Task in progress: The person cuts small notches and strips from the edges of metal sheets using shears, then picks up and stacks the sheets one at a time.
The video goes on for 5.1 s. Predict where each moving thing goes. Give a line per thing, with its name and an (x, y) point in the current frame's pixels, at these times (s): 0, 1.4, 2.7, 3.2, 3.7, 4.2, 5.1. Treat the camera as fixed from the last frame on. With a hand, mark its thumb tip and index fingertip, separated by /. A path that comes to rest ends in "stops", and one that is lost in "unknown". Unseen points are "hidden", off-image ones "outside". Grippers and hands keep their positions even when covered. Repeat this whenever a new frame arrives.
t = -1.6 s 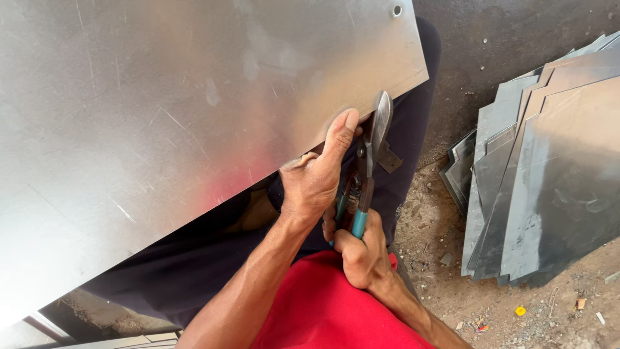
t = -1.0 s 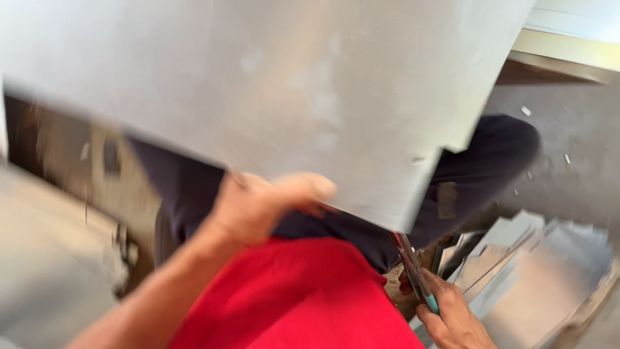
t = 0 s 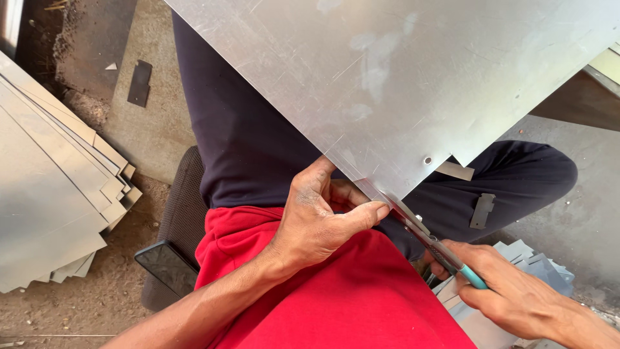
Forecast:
large metal sheet with blue edge: (387, 68) (461, 45) (432, 54) (454, 66) (473, 73) (469, 71) (468, 51)
metal shears with teal handles: (428, 239) (455, 229) (455, 242) (470, 233) (493, 247) (482, 247) (464, 235)
left hand: (382, 207)/(373, 173) (502, 178)/(500, 170) (489, 177)/(473, 173) (513, 193)/(500, 180) (527, 190)/(512, 188) (516, 188)/(505, 181) (583, 185)/(547, 180)
right hand: (462, 287)/(435, 266) (420, 278)/(410, 247) (449, 297)/(435, 279) (413, 283)/(412, 253) (478, 302)/(470, 287) (485, 302)/(480, 299) (447, 283)/(445, 269)

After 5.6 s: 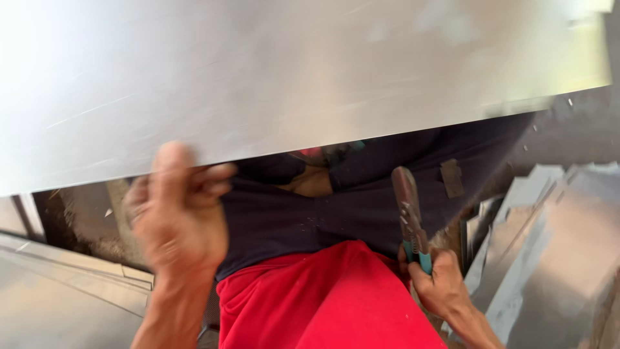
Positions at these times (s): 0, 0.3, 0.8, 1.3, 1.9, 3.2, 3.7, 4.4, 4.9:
large metal sheet with blue edge: (281, 73) (252, 81) (243, 101) (242, 101) (234, 92) (122, 126) (101, 169) (132, 180) (142, 170)
metal shears with teal handles: (411, 223) (398, 198) (429, 178) (401, 181) (448, 180) (380, 177) (364, 174) (373, 158) (350, 186)
left hand: (184, 155)/(193, 170) (282, 136)/(300, 136) (301, 144)/(324, 148) (376, 130)/(382, 121) (426, 91)/(424, 120) (235, 154)/(246, 142) (172, 200)/(197, 186) (226, 190)/(239, 176) (264, 173)/(278, 155)
right hand: (416, 267)/(405, 265) (414, 262)/(387, 227) (443, 229)/(439, 218) (369, 261)/(359, 232) (441, 229)/(439, 214) (372, 233)/(363, 232) (366, 228)/(341, 208) (376, 209)/(353, 196) (315, 240)/(312, 240)

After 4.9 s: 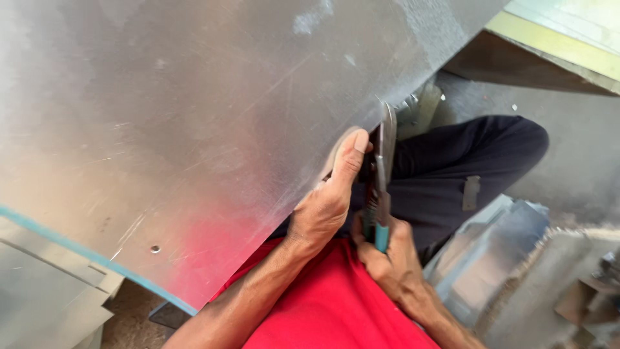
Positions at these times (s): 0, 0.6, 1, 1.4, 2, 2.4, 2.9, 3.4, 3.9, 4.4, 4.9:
large metal sheet with blue edge: (213, 111) (203, 105) (184, 74) (181, 72) (197, 73) (186, 83) (194, 81) (312, 61) (354, 54) (337, 56) (355, 54)
metal shears with teal handles: (381, 179) (393, 238) (402, 235) (390, 237) (396, 233) stops
small dark metal template: (471, 193) (471, 193) (471, 193) (471, 193) (471, 193) (471, 193) (471, 193) (479, 157) (491, 107) (474, 115) (477, 116)
left hand: (359, 153)/(366, 136) (381, 111)/(387, 110) (380, 126)/(373, 110) (362, 134)/(362, 120) (344, 115)/(356, 118) (251, 149)/(266, 152) (114, 223)/(118, 213) (349, 184)/(341, 184) (442, 151)/(434, 168) (438, 149)/(431, 174) (445, 140)/(434, 144)
right hand: (368, 229)/(358, 227) (411, 274)/(415, 272) (425, 276)/(432, 270) (417, 283)/(423, 271) (394, 159)/(391, 131) (374, 130)/(351, 114) (364, 119)/(354, 136) (507, 176)/(523, 170) (562, 130)/(582, 122) (530, 115)/(541, 112) (474, 210)/(477, 204)

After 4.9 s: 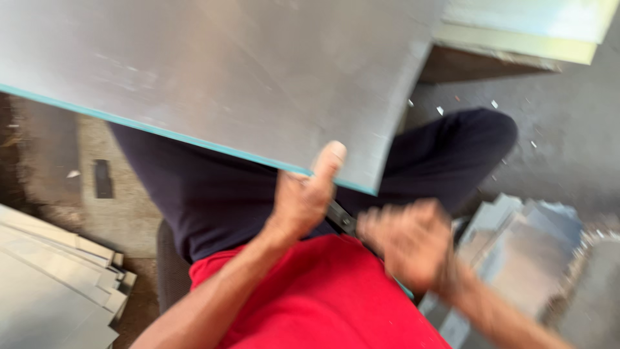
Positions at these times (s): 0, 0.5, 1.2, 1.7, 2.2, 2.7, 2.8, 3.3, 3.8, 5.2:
large metal sheet with blue edge: (232, 73) (229, 86) (304, 79) (320, 87) (324, 89) (269, 116) (221, 108) (138, 116) (144, 117) (92, 112)
metal shears with teal handles: (349, 225) (349, 225) (373, 239) (427, 227) (421, 211) (402, 248) (400, 234) (299, 220) (288, 212) (382, 192)
small dark metal template: (407, 116) (404, 117) (391, 208) (391, 208) (391, 208) (391, 208) (391, 208) (391, 208) (391, 208) hidden
left hand: (338, 141)/(335, 146) (346, 152)/(337, 177) (391, 156)/(390, 155) (428, 154)/(428, 146) (432, 153)/(429, 146) (235, 169)/(224, 156) (176, 172)/(174, 166) (152, 219)/(163, 218) (160, 220)/(163, 225) (163, 243)/(162, 210)
right hand: (380, 205)/(379, 199) (420, 114)/(418, 109) (406, 286)/(412, 267) (432, 294)/(407, 258) (422, 268)/(409, 259) (418, 291)/(401, 271) (417, 285)/(389, 256) (294, 287)/(274, 258) (287, 281)/(274, 265) (379, 249)/(371, 248)

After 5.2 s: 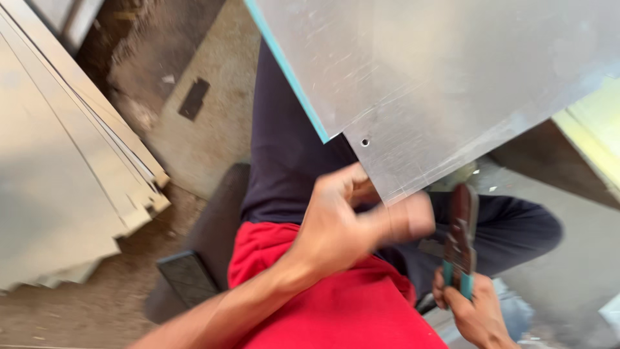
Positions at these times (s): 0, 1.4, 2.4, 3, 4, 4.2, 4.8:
large metal sheet with blue edge: (426, 73) (467, 84) (577, 142) (491, 104) (614, 92) outside outside
metal shears with teal handles: (460, 242) (461, 243) (514, 259) (463, 246) (438, 305) (473, 281) (473, 281)
left hand: (415, 217)/(402, 182) (463, 182)/(456, 175) (566, 232)/(561, 226) (459, 194)/(458, 178) (562, 330)/(568, 317) outside (584, 53)/(561, 53)
right hand: (448, 292)/(441, 287) (453, 297)/(437, 273) (472, 288)/(470, 266) (474, 295)/(460, 269) (452, 282)/(453, 260) (511, 261)/(482, 227) (550, 298)/(541, 291)

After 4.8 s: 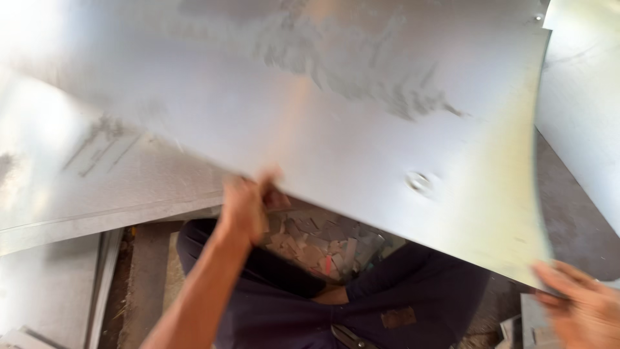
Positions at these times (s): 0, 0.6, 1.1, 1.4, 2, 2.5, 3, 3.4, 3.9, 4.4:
large metal sheet with blue edge: (339, 111) (281, 80) (278, 98) (278, 98) (278, 98) (278, 98) (278, 98) hidden hidden hidden
large plain shiny metal sheet: (584, 107) (584, 107) (552, 143) (559, 129) outside outside (599, 133) (255, 94) (264, 139) (317, 145)
left hand: (271, 173)/(272, 177) (263, 151)/(261, 154) (283, 274)/(283, 282) (363, 302)/(367, 304) (553, 107)/(549, 125) outside unknown
right hand: (547, 268)/(541, 267) (534, 148)/(523, 151) (487, 204)/(487, 210) (522, 185)/(513, 186) (614, 327)/(609, 323) outside (603, 315)/(591, 308) (504, 212)/(505, 214) (515, 186)/(527, 185) (406, 287)/(408, 278)

